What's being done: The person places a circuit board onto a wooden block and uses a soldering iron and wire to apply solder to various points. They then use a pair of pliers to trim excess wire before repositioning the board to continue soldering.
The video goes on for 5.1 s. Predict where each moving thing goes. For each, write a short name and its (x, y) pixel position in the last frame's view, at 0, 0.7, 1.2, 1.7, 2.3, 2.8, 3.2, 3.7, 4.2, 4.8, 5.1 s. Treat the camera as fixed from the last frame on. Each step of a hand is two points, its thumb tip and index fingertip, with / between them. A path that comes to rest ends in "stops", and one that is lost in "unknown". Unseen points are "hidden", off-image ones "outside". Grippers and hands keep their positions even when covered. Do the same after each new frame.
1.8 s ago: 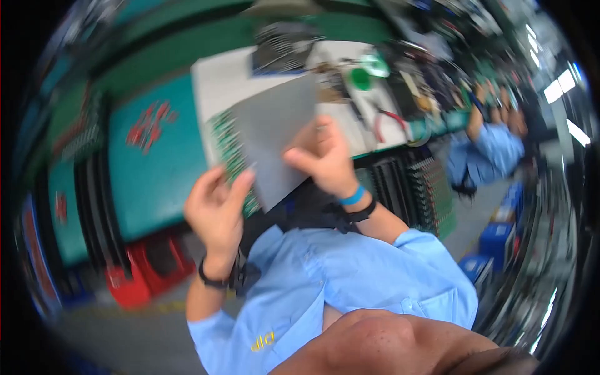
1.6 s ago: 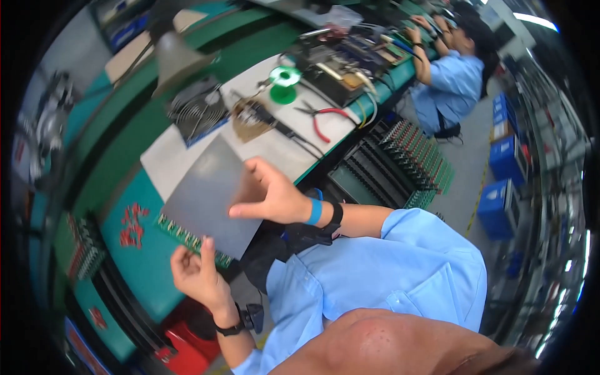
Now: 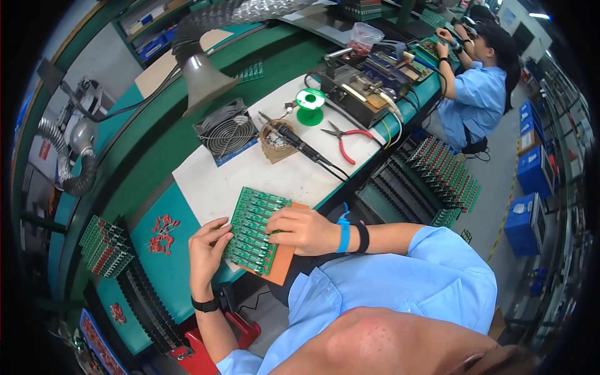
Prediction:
green circuit board panel: (256, 231) (248, 213) (240, 209) (240, 208) (239, 212) (239, 212) (239, 212) (240, 218) (235, 214) stops
orange and grey backing plate: (280, 261) (255, 256) (246, 250) (265, 230) (280, 213) (280, 213) (280, 213) (255, 243) (227, 244) stops
black soldering iron: (293, 139) (293, 139) (293, 139) (293, 139) (305, 173) (313, 152) (304, 156) (303, 161) (296, 167) (300, 175) (298, 176)
length of solder wire: hidden hidden hidden hidden (307, 210) (227, 247) (232, 244) (258, 263) (232, 243) (237, 242) (236, 240)
left hand: (230, 237)/(230, 226) (213, 216)/(220, 204) (199, 208)/(211, 192) (233, 239)/(229, 232) (305, 219)/(305, 215) (270, 215)/(266, 212) (269, 212)/(266, 210) (296, 241)/(294, 237) (267, 217)/(263, 217) stops
right hand: (284, 246)/(274, 239) (269, 257)/(261, 235) (260, 251)/(254, 230) (313, 150)/(296, 149) (313, 212)/(322, 169) (330, 176)/(335, 149) (333, 176)/(324, 154) (328, 181)/(318, 157) (329, 181)/(315, 160) (325, 182)/(318, 170) (322, 184)/(314, 172)

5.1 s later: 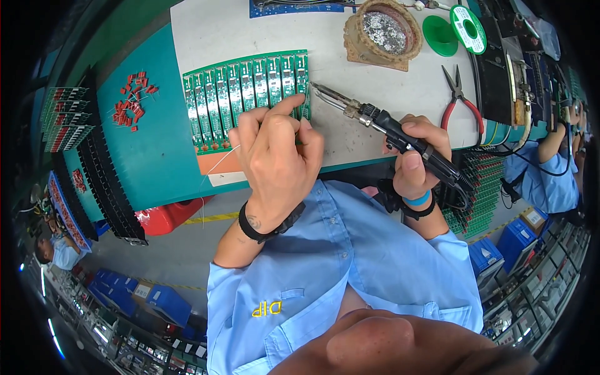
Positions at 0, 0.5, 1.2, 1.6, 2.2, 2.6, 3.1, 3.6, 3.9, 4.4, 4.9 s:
black soldering iron: (388, 126) (385, 124) (382, 126) (411, 93) (375, 131) (369, 126) (364, 127) (365, 127) (365, 126) (375, 133) (357, 126)
length of solder wire: (233, 150) (233, 149) (233, 147) (233, 147) (227, 149) (226, 149) (226, 147) (227, 147) (227, 145) (227, 149) (219, 150)
left hand: (300, 124)/(295, 133) (298, 125)/(295, 131) (300, 122)/(297, 125) (300, 122)/(298, 126) (293, 120)/(288, 126) (292, 120)/(287, 129) (293, 118)/(288, 124) (292, 116)/(289, 121) (291, 116)/(289, 119) (291, 121)/(288, 125) (281, 116)/(278, 120)
right hand: (407, 160)/(405, 123) (403, 161)/(402, 121) (397, 161)/(400, 125) (419, 142)/(429, 109) (386, 170)/(393, 131) (380, 162)/(386, 128) (374, 164)/(383, 129) (377, 161)/(386, 129) (374, 161)/(383, 129) (387, 172)/(398, 134) (368, 163)/(378, 127)

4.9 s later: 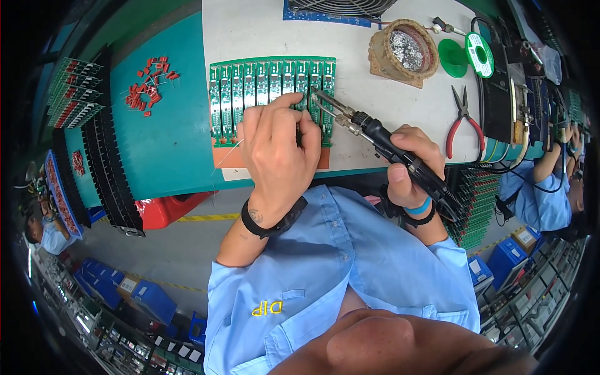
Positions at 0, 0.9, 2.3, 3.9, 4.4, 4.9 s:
orange and grey backing plate: (232, 157) (230, 157) (230, 158) (316, 158) stops
black soldering iron: (377, 133) (370, 131) (436, 139) (361, 131) stops
left hand: (301, 118)/(300, 120) (300, 116)/(301, 116) (300, 117)/(299, 119) (289, 120)/(288, 120) stops
right hand: (383, 168)/(394, 136) (377, 165)/(387, 134) (423, 160)/(436, 128) (368, 167)/(379, 133) stops

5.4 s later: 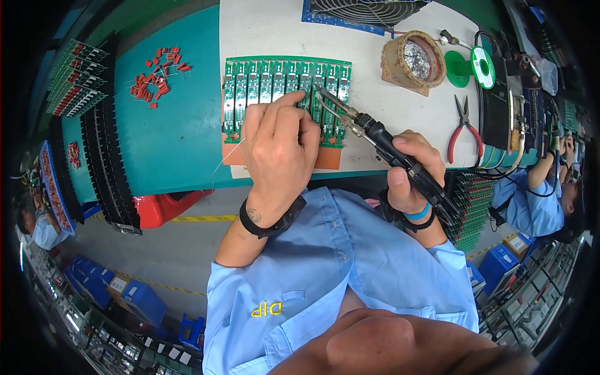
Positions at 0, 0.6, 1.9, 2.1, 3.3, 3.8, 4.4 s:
orange and grey backing plate: (327, 158) (323, 158) (323, 158) (323, 158) (317, 158) stops
black soldering iron: (379, 137) (371, 139) (361, 132) (364, 135) (352, 128) (350, 127) (359, 134)
length of solder wire: (237, 144) (232, 150) (229, 140) (228, 141) (222, 143) stops
left hand: (301, 118)/(301, 116) (292, 119)/(292, 116) (289, 113)/(289, 113) (288, 115)/(289, 114) (279, 114)/(280, 110) stops
right hand: (382, 171)/(396, 139) (379, 178)/(388, 140) (367, 168)/(376, 132) (371, 172)/(380, 135) (359, 162)/(368, 128) (356, 163)/(365, 127) (369, 172)/(378, 133)

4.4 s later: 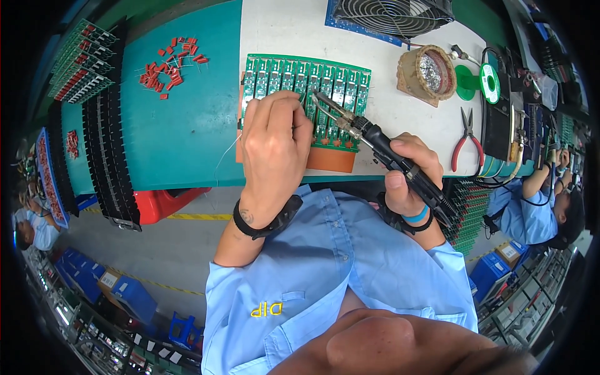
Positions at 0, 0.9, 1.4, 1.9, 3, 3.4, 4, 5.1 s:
orange and grey backing plate: (329, 160) (325, 160) (325, 160) (324, 160) (324, 160) (324, 159) (312, 158) (315, 159)
black soldering iron: (377, 140) (359, 132) (356, 129) hidden (355, 129) (402, 149) (403, 159) (354, 130)
length of solder wire: (235, 141) (226, 144) (225, 140) (225, 138) (224, 137) (224, 139) (207, 147) (215, 135)
left hand: (293, 114)/(295, 109) (285, 113)/(283, 109) (285, 111)/(285, 108) (287, 110)/(286, 106) (286, 108)/(284, 104) (285, 110)/(285, 106) (268, 111)/(269, 105) (279, 109)/(279, 102)
right hand: (385, 177)/(394, 140) (367, 168)/(375, 133) (364, 163)/(372, 129) unknown

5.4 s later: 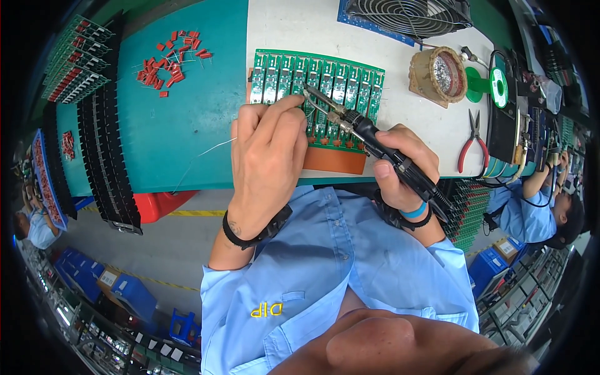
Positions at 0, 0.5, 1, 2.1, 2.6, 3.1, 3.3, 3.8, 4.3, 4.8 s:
orange and grey backing plate: (331, 161) (332, 160) (324, 160) (320, 160) (324, 160) (324, 160) (322, 160) (310, 159) stops
black soldering iron: (367, 132) (389, 148) (386, 148) (356, 130) (361, 132) (466, 143) (461, 159) (350, 136) (344, 131) (343, 131)
length of solder wire: (225, 142) (226, 142) (218, 145) (214, 135) (219, 146) (218, 144) (214, 145) (198, 144) (200, 139) (202, 137)
left hand: (297, 125)/(300, 116) (295, 123)/(300, 119) (287, 122)/(288, 114) (278, 109)/(279, 101) (288, 124)/(289, 114) (287, 119)/(288, 113) (283, 117)/(283, 111) (257, 106)/(255, 100) (260, 103)/(258, 97) (264, 100)/(261, 95)
right hand: (371, 166)/(379, 132) (389, 180)/(399, 149) (394, 185)/(400, 146) (361, 165)/(368, 129) (363, 169)/(371, 132) (461, 166)/(472, 146) (451, 176)/(466, 147) (353, 167)/(362, 130) (346, 162)/(355, 126) (345, 165)/(354, 128)

